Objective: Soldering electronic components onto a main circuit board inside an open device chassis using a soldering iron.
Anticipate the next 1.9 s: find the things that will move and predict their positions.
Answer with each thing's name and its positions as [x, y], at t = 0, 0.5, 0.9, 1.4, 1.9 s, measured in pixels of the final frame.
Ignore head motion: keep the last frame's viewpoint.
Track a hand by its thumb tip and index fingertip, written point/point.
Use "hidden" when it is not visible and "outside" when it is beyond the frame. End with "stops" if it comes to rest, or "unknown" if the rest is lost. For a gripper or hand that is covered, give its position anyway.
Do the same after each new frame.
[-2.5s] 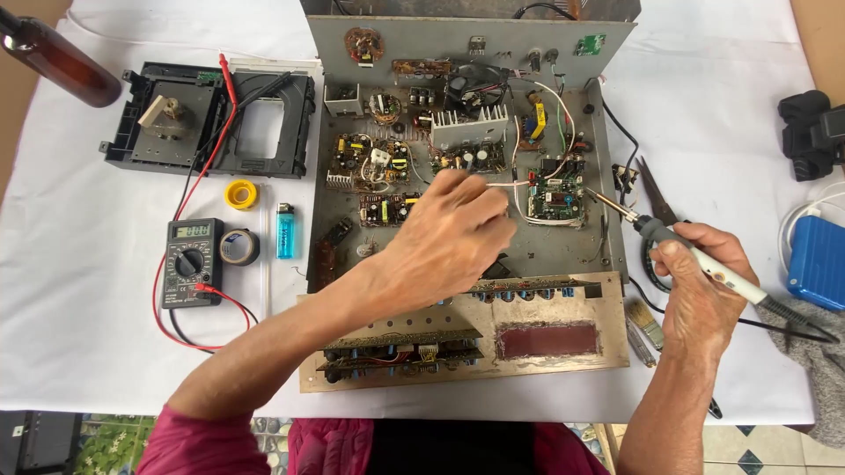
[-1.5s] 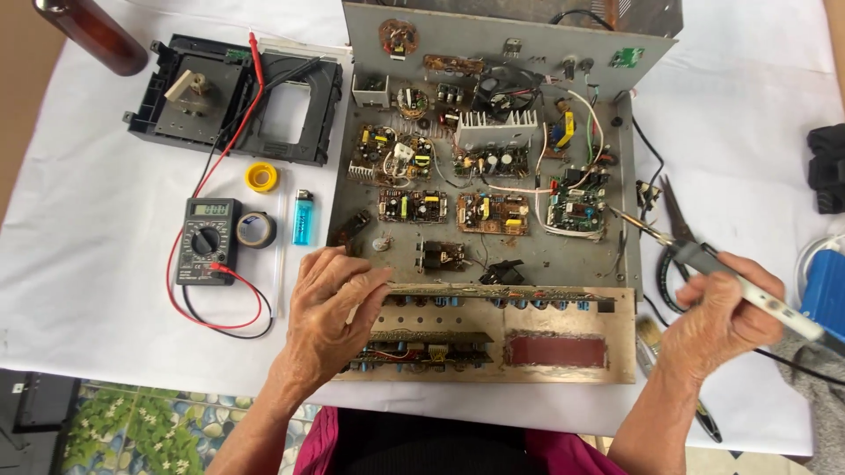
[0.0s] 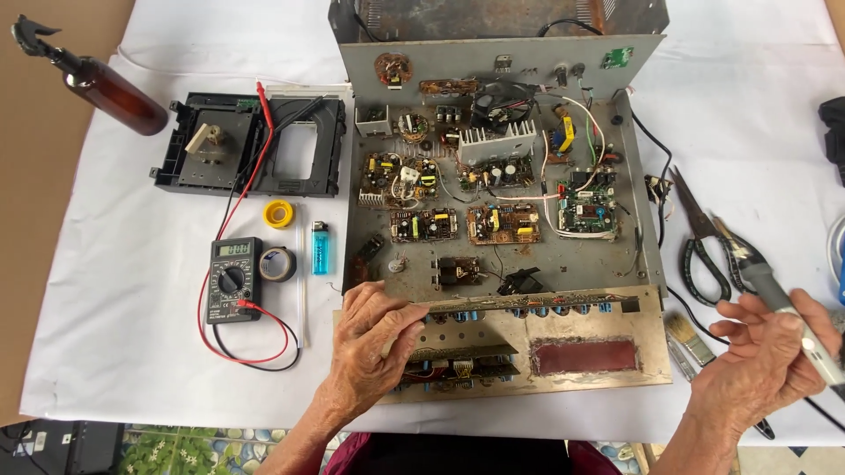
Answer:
white and grey soldering iron: [784, 311] [733, 324] [734, 280] hidden hidden
left hand: [418, 318]/[424, 311] [409, 315]/[416, 310] [392, 309]/[397, 295] [367, 311]/[373, 299] [368, 309]/[370, 293]
right hand: [794, 312]/[800, 295] [760, 312]/[733, 312] [715, 270]/[733, 261] [832, 308]/[820, 285] outside/[829, 352]

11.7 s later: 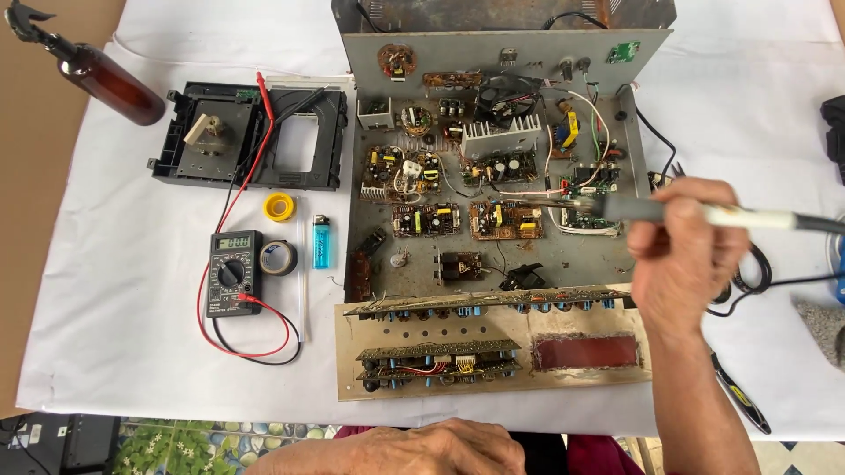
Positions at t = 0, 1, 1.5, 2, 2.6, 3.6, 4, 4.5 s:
white and grey soldering iron: [687, 212] [579, 205] [592, 213] [591, 220] [587, 224] [600, 225] stops
left hand: [472, 423]/[452, 428] [446, 455]/[491, 466] [445, 438]/[481, 462] [468, 430]/[450, 453] [501, 429]/[468, 431] outside [488, 347]/[485, 328] [476, 324]/[481, 310]
right hand: [683, 198]/[668, 198] [548, 199]/[544, 199] [567, 207]/[564, 210] [562, 219]/[560, 220] stops

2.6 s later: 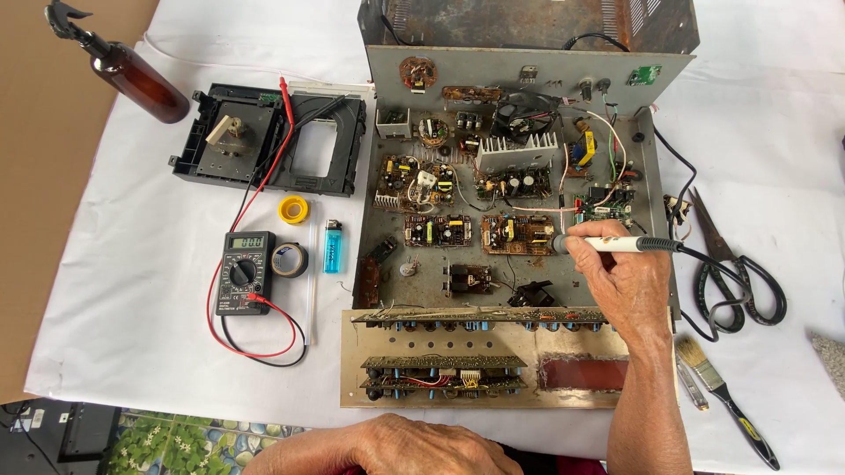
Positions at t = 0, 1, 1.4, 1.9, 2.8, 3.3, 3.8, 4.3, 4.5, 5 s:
left hand: [505, 446]/[471, 446] outside [497, 362]/[495, 342] [486, 338]/[492, 325] [493, 327]/[492, 324] stops

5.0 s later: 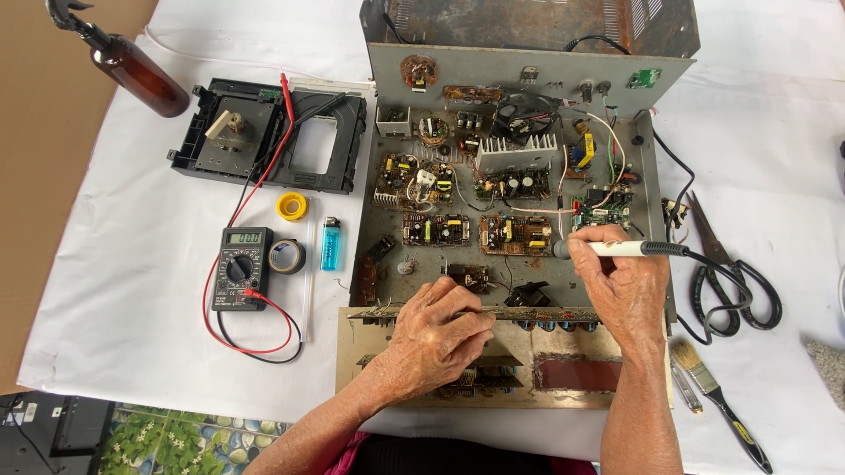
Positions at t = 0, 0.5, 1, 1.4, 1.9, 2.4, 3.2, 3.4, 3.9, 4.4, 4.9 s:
white and grey soldering iron: [606, 248] [606, 248] [602, 249] [600, 250] [599, 251] [591, 254] [594, 253] [592, 255] [581, 259] [584, 258] [587, 254]
right hand: [576, 241]/[574, 246] [575, 242]/[573, 243] [569, 245]/[568, 244] [566, 246]/[565, 243] [566, 248]/[562, 243] [556, 249]/[556, 243] [558, 251]/[556, 245] [555, 253]/[552, 247] [544, 260]/[545, 246] [550, 257]/[545, 250] [554, 254]/[549, 246]

